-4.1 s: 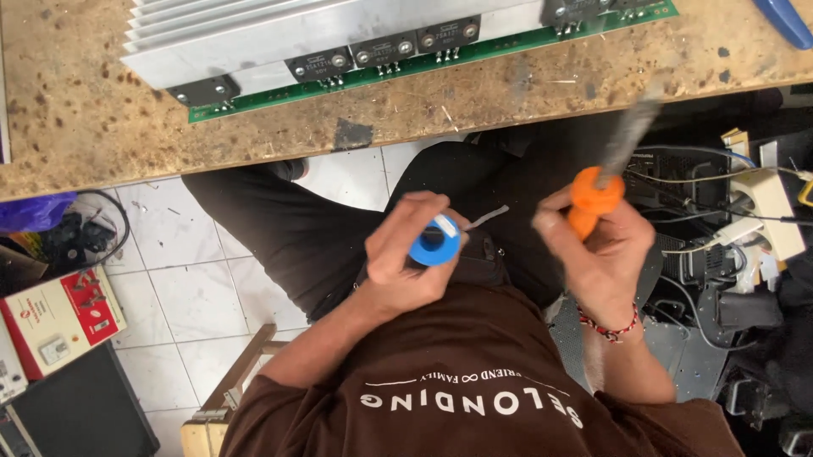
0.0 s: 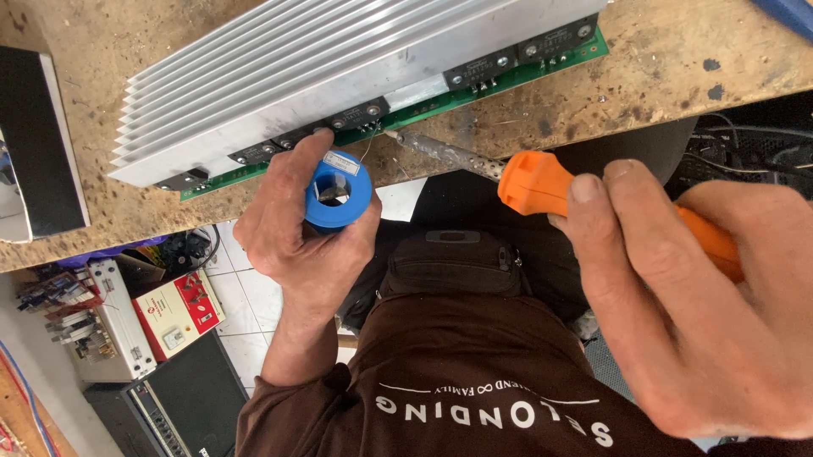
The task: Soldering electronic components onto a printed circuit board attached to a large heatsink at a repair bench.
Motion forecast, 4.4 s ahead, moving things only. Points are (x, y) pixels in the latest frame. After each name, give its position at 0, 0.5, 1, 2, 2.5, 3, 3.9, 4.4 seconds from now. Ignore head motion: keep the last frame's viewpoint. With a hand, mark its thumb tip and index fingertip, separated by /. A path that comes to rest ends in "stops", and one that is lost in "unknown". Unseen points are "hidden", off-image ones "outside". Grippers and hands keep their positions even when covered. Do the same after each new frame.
orange-handled soldering iron: hidden (532, 163) (558, 169) (592, 167) (575, 168) (609, 192) (568, 187) (575, 186)
blue spool of solder wire: (334, 189) (333, 188) (314, 210) (303, 270) (293, 267) (290, 268) (321, 220) (325, 216)
left hand: (349, 177)/(328, 142) (348, 176)/(327, 141) (328, 184)/(301, 154) (319, 238)/(293, 237) (306, 236)/(281, 235) (306, 237)/(278, 235) (352, 199)/(271, 184) (357, 195)/(279, 181)

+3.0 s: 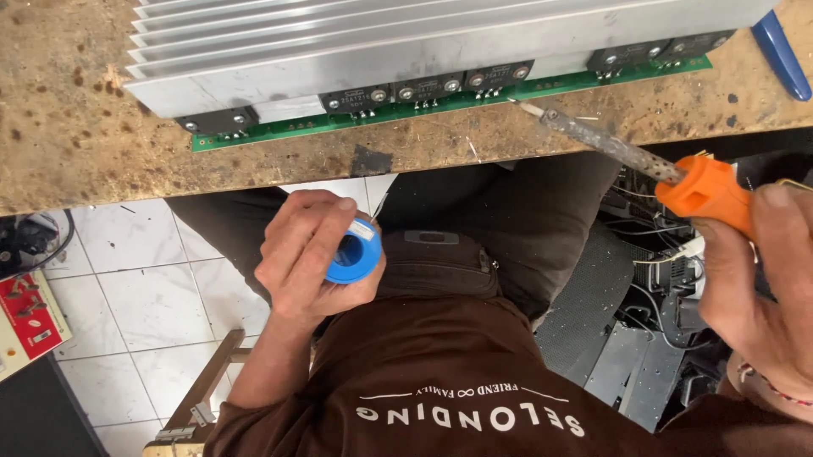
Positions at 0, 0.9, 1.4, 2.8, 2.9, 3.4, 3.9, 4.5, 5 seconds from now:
orange-handled soldering iron: (695, 187) (680, 177) (677, 178) (679, 185) (679, 186) (674, 184) (666, 181) stops
blue spool of solder wire: (351, 250) (412, 192) (418, 188) (424, 179) (427, 177) (436, 171) (437, 167) stops
left hand: (362, 214)/(350, 207) (439, 173)/(371, 140) (448, 169)/(380, 137) (453, 163)/(384, 131) (457, 164)/(388, 128) (468, 151)/(398, 118) stops
right hand: (713, 237)/(713, 220) (691, 217)/(750, 183) (687, 229)/(741, 186) (687, 224)/(747, 196) (693, 223)/(745, 198) (685, 217)/(732, 205) (676, 215)/(692, 210) (694, 210)/(682, 213) (690, 207)/(682, 216)

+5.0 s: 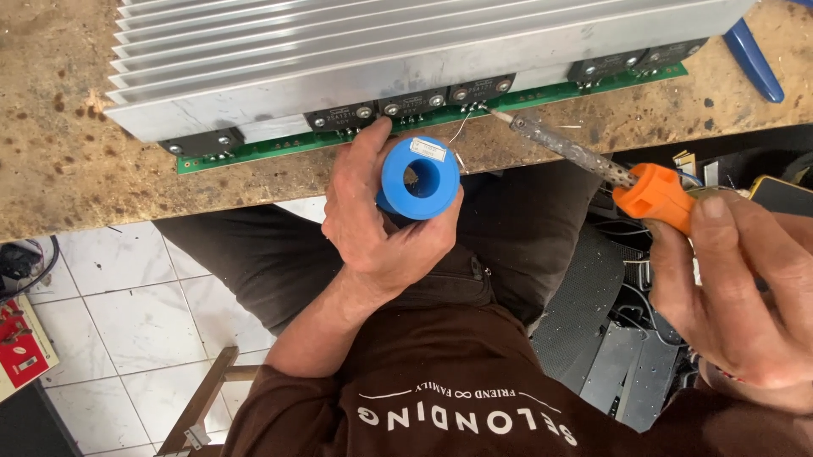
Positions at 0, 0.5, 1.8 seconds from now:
right hand: (669, 211)/(662, 220) (660, 229)/(673, 221) (677, 217)/(671, 215)

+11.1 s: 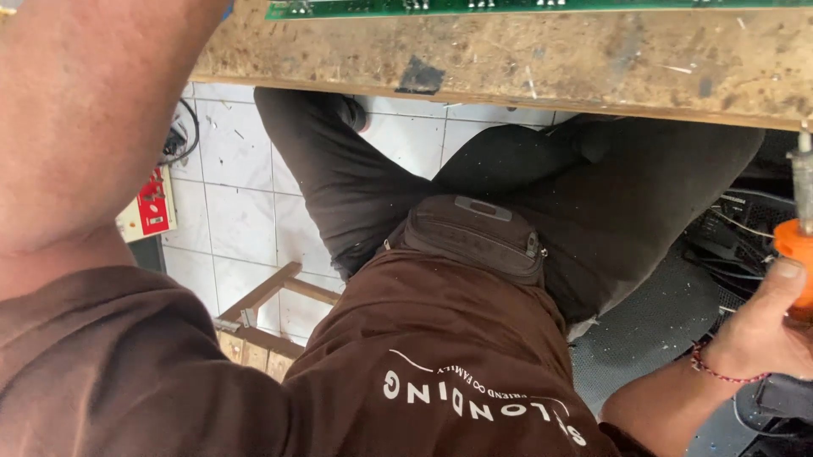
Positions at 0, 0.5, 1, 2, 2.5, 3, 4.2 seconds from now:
orange-handled soldering iron: hidden hidden (734, 242) (711, 240) (702, 234) (722, 235) (795, 214)

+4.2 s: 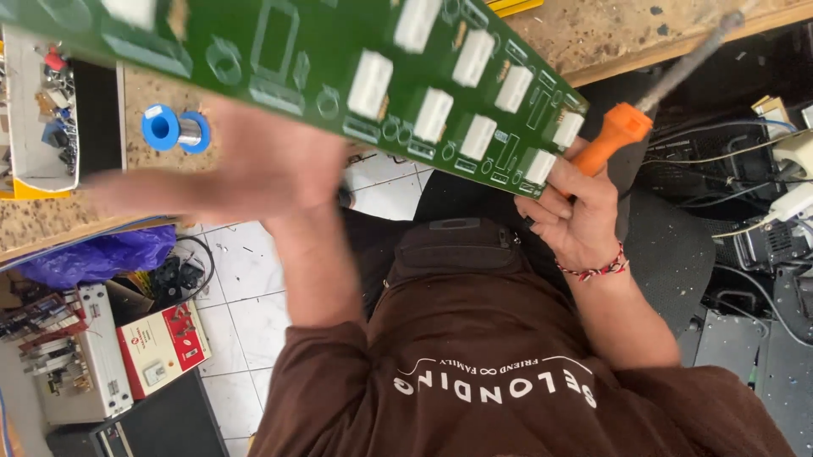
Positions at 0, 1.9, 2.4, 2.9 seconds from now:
orange-handled soldering iron: (625, 123) hidden hidden outside
green circuit board with aluminium heatsink: (305, 57) outside (380, 14) (378, 10)
left hand: (156, 250)/(149, 108) outside outside (215, 1)/outside

